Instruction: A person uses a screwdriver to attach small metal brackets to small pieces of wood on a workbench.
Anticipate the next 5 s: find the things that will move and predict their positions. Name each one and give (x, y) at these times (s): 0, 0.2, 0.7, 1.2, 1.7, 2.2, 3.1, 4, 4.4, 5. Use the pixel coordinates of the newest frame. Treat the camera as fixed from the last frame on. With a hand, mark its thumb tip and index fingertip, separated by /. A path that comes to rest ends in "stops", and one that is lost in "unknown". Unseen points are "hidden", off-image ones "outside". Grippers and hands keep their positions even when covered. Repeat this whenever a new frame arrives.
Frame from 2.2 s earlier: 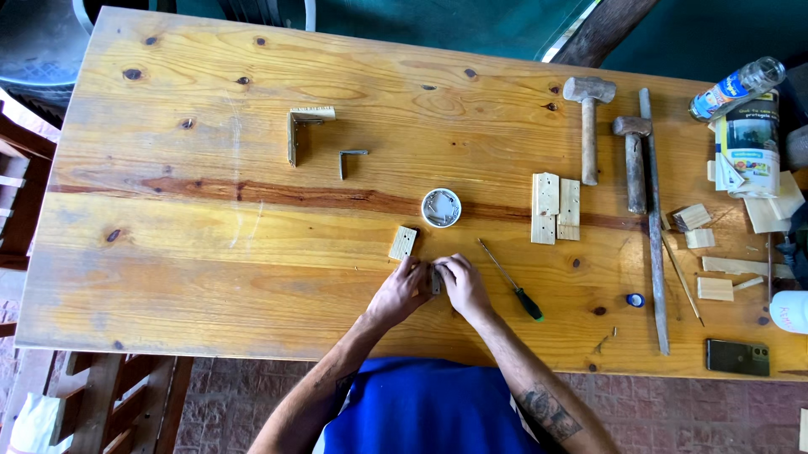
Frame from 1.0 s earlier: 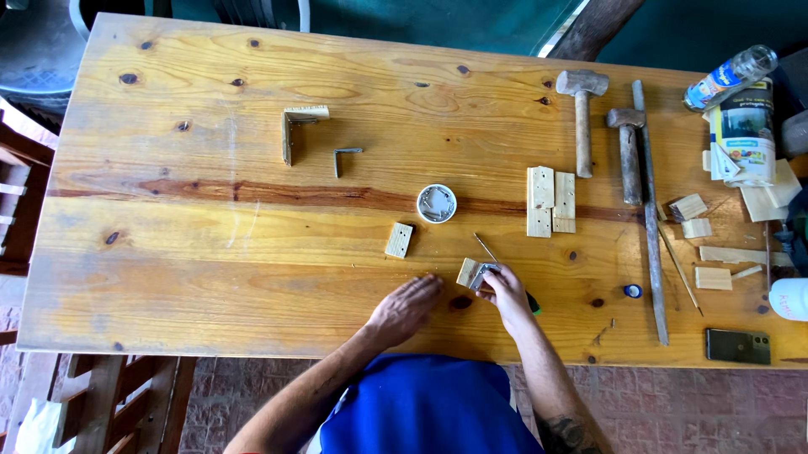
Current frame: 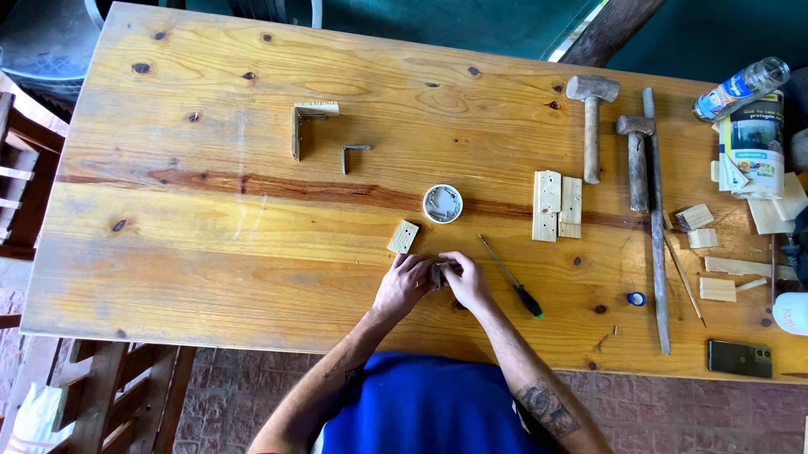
right hand: (443, 264)/(439, 255) (441, 270)/(438, 259) (436, 277)/(437, 260) (437, 275)/(434, 258) (451, 239)/(445, 237) (427, 198)/(435, 198) (436, 289)/(439, 284) (435, 289)/(442, 289) (439, 285)/(444, 292) (441, 278)/(444, 280)

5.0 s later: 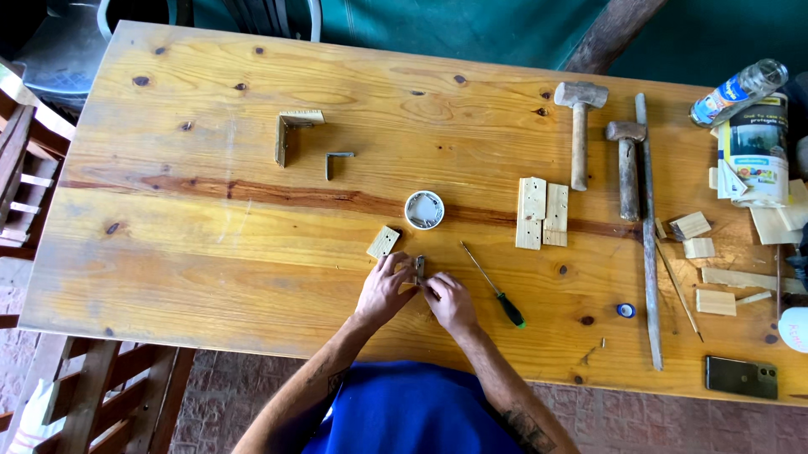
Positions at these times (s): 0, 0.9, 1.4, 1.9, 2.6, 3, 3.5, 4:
screwdriver with black and green handle: (495, 289) (532, 281) (447, 270) (440, 273) (428, 281) (430, 277) (438, 279) (440, 282)
right hand: (422, 285)/(425, 288) (540, 290)/(562, 270) (460, 275)/(463, 247) (450, 277)/(449, 251) (440, 279)/(426, 259) (441, 273)/(435, 259) (447, 278)/(450, 267) (439, 282)/(450, 282)

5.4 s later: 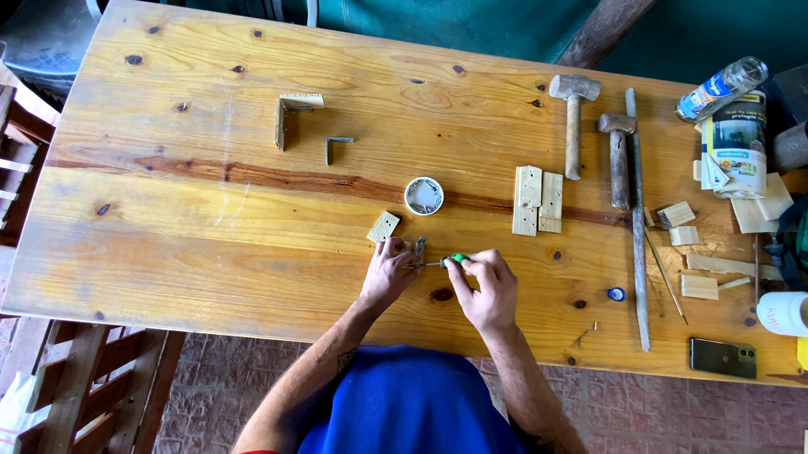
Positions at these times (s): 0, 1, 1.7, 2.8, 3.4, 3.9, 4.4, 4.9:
small wooden block with metal angle bracket: (418, 252) (417, 252) (390, 264) (380, 260) (418, 256) (417, 252) (421, 250) (422, 248)
small wooden block with drilled holes: (383, 227) (383, 227) (383, 227) (418, 266) (421, 277) (421, 274) (422, 268) (423, 266)
screwdriver with black and green handle: (446, 262) (488, 249) stops
left hand: (418, 269)/(417, 259) (416, 269)/(416, 257) (393, 285)/(385, 259) (383, 253)/(370, 240) (426, 253)/(414, 249) (398, 271)/(399, 265) (410, 270)/(413, 257) (413, 272)/(412, 254)
right hand: (450, 263)/(464, 269) (515, 246)/(520, 238) (497, 286)/(510, 281) (422, 281)/(415, 268) (422, 274)/(423, 271) (421, 281)/(418, 273) (418, 289)/(416, 273) (417, 288)/(420, 266)

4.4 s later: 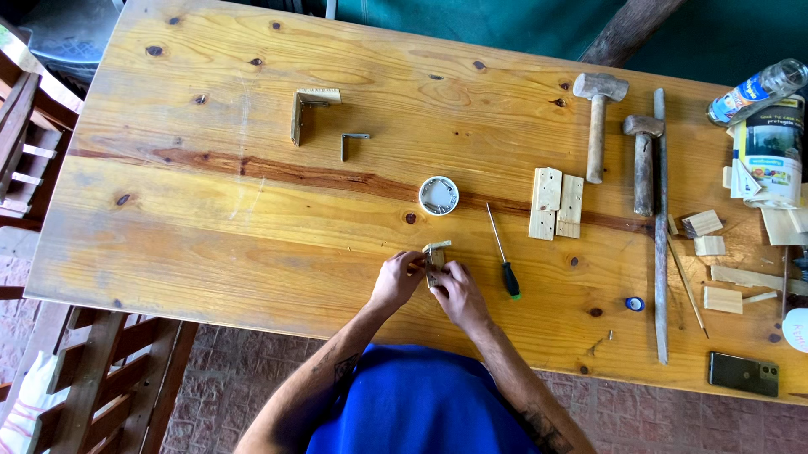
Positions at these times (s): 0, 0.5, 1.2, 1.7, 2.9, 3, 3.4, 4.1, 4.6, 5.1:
right hand: (431, 290)/(429, 274) (429, 288)/(434, 266) (430, 288)/(436, 267) (431, 288)/(435, 266) (445, 197)/(446, 195) (433, 192)/(436, 189) (429, 193)/(430, 191) (438, 264)/(439, 263) (431, 263)/(434, 265) (431, 263)/(433, 263)

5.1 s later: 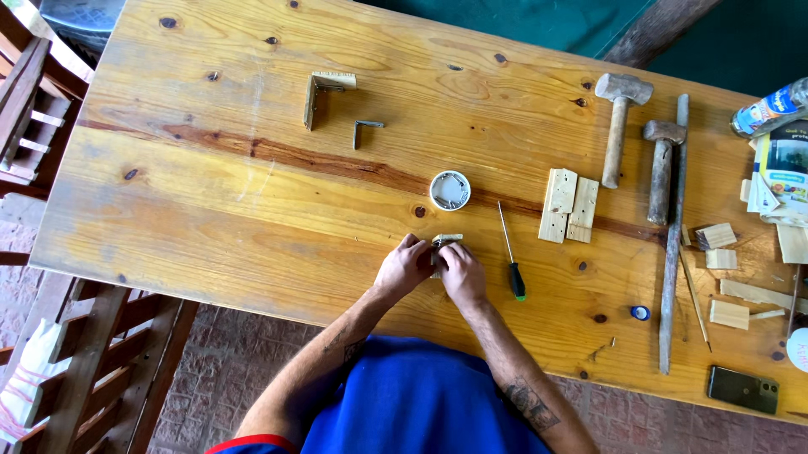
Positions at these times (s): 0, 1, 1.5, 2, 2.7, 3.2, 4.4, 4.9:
screwdriver with black and green handle: (511, 257) (511, 257) (511, 257) (569, 260) (468, 247) (466, 245) (454, 239) (444, 239)
left hand: (434, 270)/(432, 250) (440, 252)/(439, 246) stops
right hand: (437, 257)/(440, 258) (439, 274)/(444, 253) (474, 266)/(480, 247) (566, 261)/(593, 244) (478, 248)/(481, 218) (479, 247)/(472, 219) (460, 233)/(451, 226) (440, 237)/(442, 235)

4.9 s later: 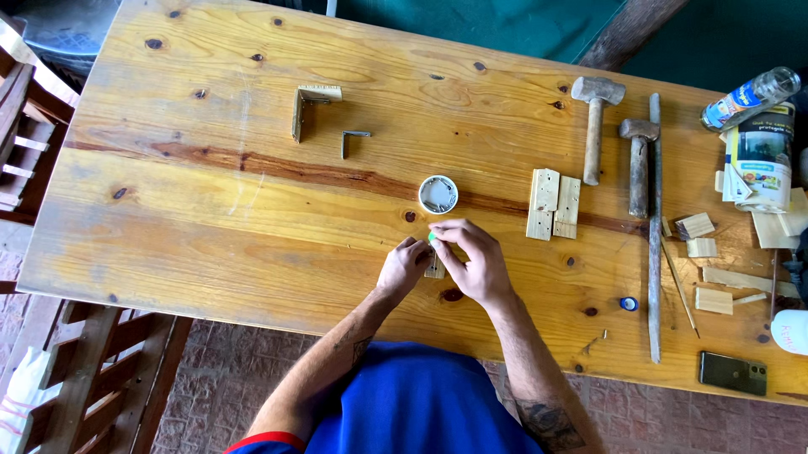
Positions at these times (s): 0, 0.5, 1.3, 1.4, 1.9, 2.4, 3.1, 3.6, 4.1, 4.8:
screwdriver with black and green handle: (433, 238) (435, 241) (438, 238) (434, 239) (437, 237) (440, 236) (444, 240) (447, 240) (446, 244) (522, 241)
right hand: (430, 240)/(432, 238) (435, 239)/(435, 234) (435, 243)/(441, 240) (436, 243)/(436, 241) (434, 241)/(436, 240) (433, 241)/(439, 242) (439, 246)/(439, 245) (443, 242)/(448, 239) (434, 248)/(447, 238) (527, 264)/(545, 268)

